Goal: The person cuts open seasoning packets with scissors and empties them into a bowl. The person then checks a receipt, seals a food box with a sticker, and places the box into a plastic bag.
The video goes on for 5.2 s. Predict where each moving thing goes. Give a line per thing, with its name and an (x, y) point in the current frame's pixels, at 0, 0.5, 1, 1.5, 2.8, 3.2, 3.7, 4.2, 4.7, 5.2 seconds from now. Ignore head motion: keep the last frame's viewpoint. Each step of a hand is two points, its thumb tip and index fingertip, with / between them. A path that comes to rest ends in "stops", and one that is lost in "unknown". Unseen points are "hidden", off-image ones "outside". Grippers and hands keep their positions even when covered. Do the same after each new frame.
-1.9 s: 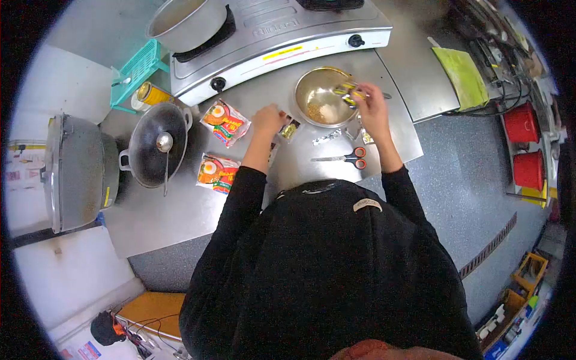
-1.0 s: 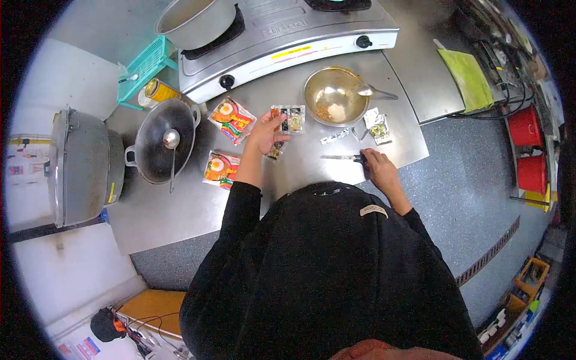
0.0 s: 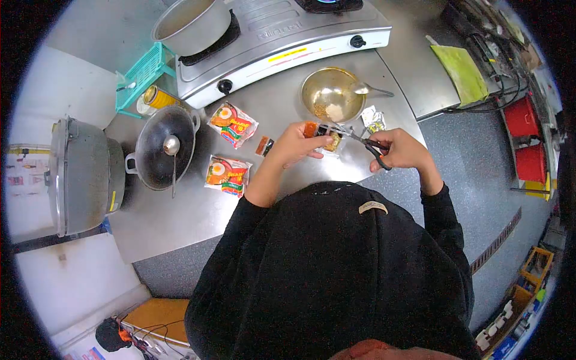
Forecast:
red and black scissors: (363, 141) (366, 142) (372, 141) (379, 142) (387, 142) (386, 143) (393, 143) (401, 136) (395, 124) (400, 120)
clear sauce and oil sachet: (322, 135) (324, 135) (331, 134) (340, 136) (359, 142) (363, 144) (373, 144) (386, 141) (390, 130) (392, 128)
left hand: (330, 139)/(329, 132) (333, 139)/(331, 133) (340, 139)/(339, 133) (350, 142)/(349, 137) (371, 151)/(369, 145) (374, 155)/(372, 144) (385, 153)/(382, 147) (396, 147)/(391, 144) (399, 139)/(393, 136) (396, 134)/(393, 128)
right hand: (373, 170)/(373, 153) (378, 171)/(377, 154) (383, 173)/(382, 154) (394, 179)/(393, 156) (407, 181)/(407, 156) (406, 179)/(408, 154) (411, 179)/(411, 156) (416, 167)/(415, 150) (409, 151)/(408, 139) (412, 149)/(411, 131)

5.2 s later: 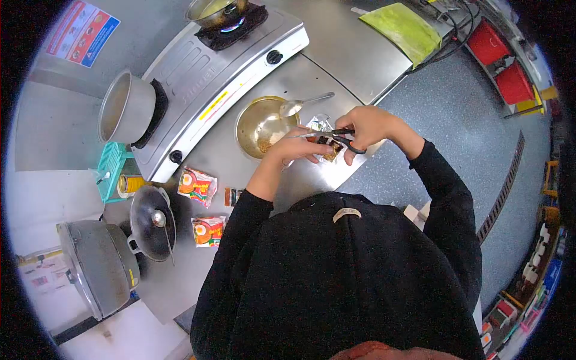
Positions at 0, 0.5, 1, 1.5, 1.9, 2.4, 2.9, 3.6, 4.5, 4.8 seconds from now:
red and black scissors: (329, 134) (328, 133) (341, 140) (303, 171) stops
clear sauce and oil sachet: (326, 145) (327, 144) (288, 153) (253, 133) (263, 121) (255, 128) stops
left hand: (330, 152)/(329, 143) (333, 152)/(332, 144) (296, 159)/(295, 153) (259, 135)/(253, 125) (268, 123)/(256, 116) (246, 127)/(228, 115) (251, 128)/(250, 119) stops
right hand: (350, 163)/(347, 139) (355, 146)/(350, 136) (356, 157)/(357, 147) (300, 169)/(302, 160) (271, 126)/(262, 126) (262, 115)/(260, 115) (257, 119)/(254, 116) (262, 125)/(260, 120) (270, 128)/(264, 120) (270, 127)/(263, 119)

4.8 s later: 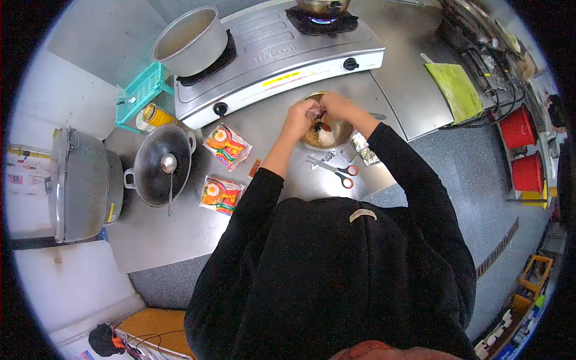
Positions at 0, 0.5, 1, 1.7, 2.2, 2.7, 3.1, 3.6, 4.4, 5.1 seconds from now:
red and black scissors: (336, 170) (336, 170) (336, 170) (336, 170) (336, 170) (336, 170) (336, 170) (336, 171) (353, 172) (350, 142)
clear sauce and oil sachet: (318, 114) (317, 115) (320, 113) (321, 107) (319, 108) (324, 114) (385, 133) (371, 149) stops
clear sauce and oil sachet: (256, 167) (256, 167) hidden hidden hidden hidden (263, 173) (267, 174) (293, 161) (322, 164)
left hand: (312, 110)/(317, 104) (315, 115)/(315, 108) (316, 114)/(319, 106) (314, 109)/(315, 99) (315, 108)/(314, 99) (313, 121)/(307, 100) (269, 184)/(259, 167) (270, 176)/(259, 169) (289, 159)/(286, 151) (318, 153)/(317, 155)
right hand: (329, 121)/(325, 111) (329, 120)/(325, 113) (329, 114)/(326, 108) (323, 112)/(321, 106) (320, 115)/(319, 108) (332, 111)/(331, 109) (390, 136)/(391, 133) (358, 167)/(361, 160) (355, 184)/(354, 169) (329, 155)/(341, 146)

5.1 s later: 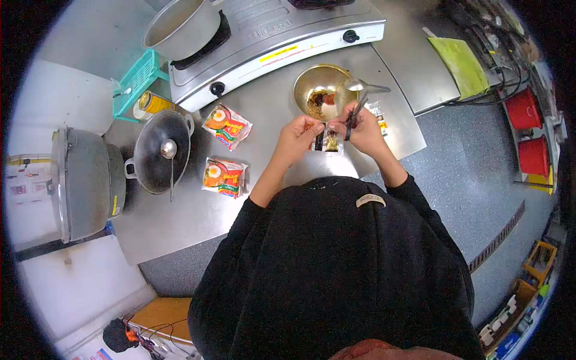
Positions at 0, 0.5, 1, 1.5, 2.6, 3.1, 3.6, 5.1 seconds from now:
red and black scissors: (355, 114) (363, 104) (359, 111) (365, 126) (364, 126) (367, 126) (371, 126) (412, 126)
clear sauce and oil sachet: (326, 138) (318, 123) (309, 112) (313, 116) (321, 124) (326, 127) (334, 128) (388, 130)
left hand: (321, 126)/(320, 128) (291, 106)/(320, 116) (307, 117)/(300, 105) (314, 117)/(312, 105) (330, 126)/(330, 118) (336, 131)/(337, 120) (345, 132)/(347, 122) (398, 136)/(395, 128)
right hand: (333, 127)/(345, 118) (336, 120)/(347, 109) (346, 126)/(351, 113) (378, 159)/(388, 135) (380, 157)/(389, 136) (385, 161)/(395, 141) (394, 164)/(398, 141) (422, 163)/(426, 141)

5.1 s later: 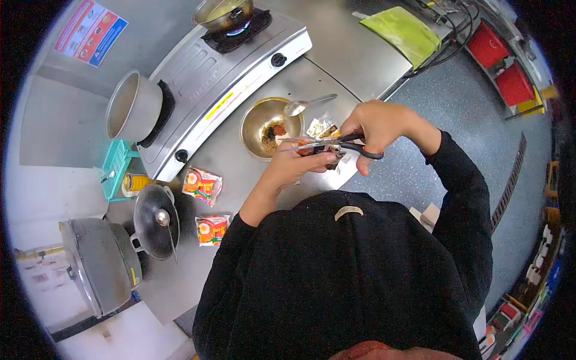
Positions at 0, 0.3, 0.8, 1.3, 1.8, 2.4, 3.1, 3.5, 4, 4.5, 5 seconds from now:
red and black scissors: (337, 142) (338, 136) (337, 133) (336, 133) (332, 132) (339, 135) (268, 193) (258, 192) stops
clear sauce and oil sachet: (320, 153) (322, 147) (328, 146) (332, 147) (329, 144) (261, 159) (235, 150) (261, 128) stops
left hand: (330, 157)/(328, 146) (334, 150)/(333, 141) (340, 150)/(338, 143) (339, 150)/(339, 144) (336, 151)/(336, 145) (270, 161)/(271, 153) (240, 147)/(233, 137) (263, 133)/(243, 124) (262, 129)/(250, 113) (256, 125)/(256, 119) (257, 126)/(257, 120)
right hand: (362, 174)/(363, 147) (365, 168)/(365, 143) (364, 162)/(361, 142) (362, 161)/(358, 140) (352, 158)/(351, 141) (351, 162)/(359, 140) (273, 190)/(273, 184) (270, 129)/(261, 130) (269, 124)/(266, 120) (265, 120)/(263, 119) (270, 119)/(266, 118)

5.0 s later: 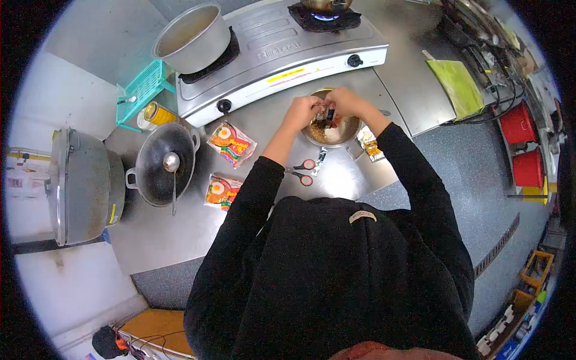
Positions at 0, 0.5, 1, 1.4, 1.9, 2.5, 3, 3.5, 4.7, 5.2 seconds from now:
clear sauce and oil sachet: (325, 113) (325, 111) (326, 110) (327, 110) (325, 112) (325, 110) (331, 108) (384, 143) (376, 143) (375, 143)
left hand: (322, 109)/(324, 104) (322, 106)/(324, 101) (323, 107)/(324, 101) (327, 107)/(327, 102) (325, 109)/(324, 104) (320, 105)/(324, 95) (315, 110)/(305, 84) (281, 140)/(273, 129) (262, 183)/(257, 170) (192, 259)/(198, 249)
right hand: (332, 109)/(329, 106) (334, 114)/(330, 108) (338, 119)/(332, 111) (337, 115)/(333, 108) (335, 117)/(333, 113) (335, 106)/(334, 103) (343, 104)/(340, 101) (396, 139)/(397, 139) (382, 136)/(386, 133) (402, 174)/(395, 169)

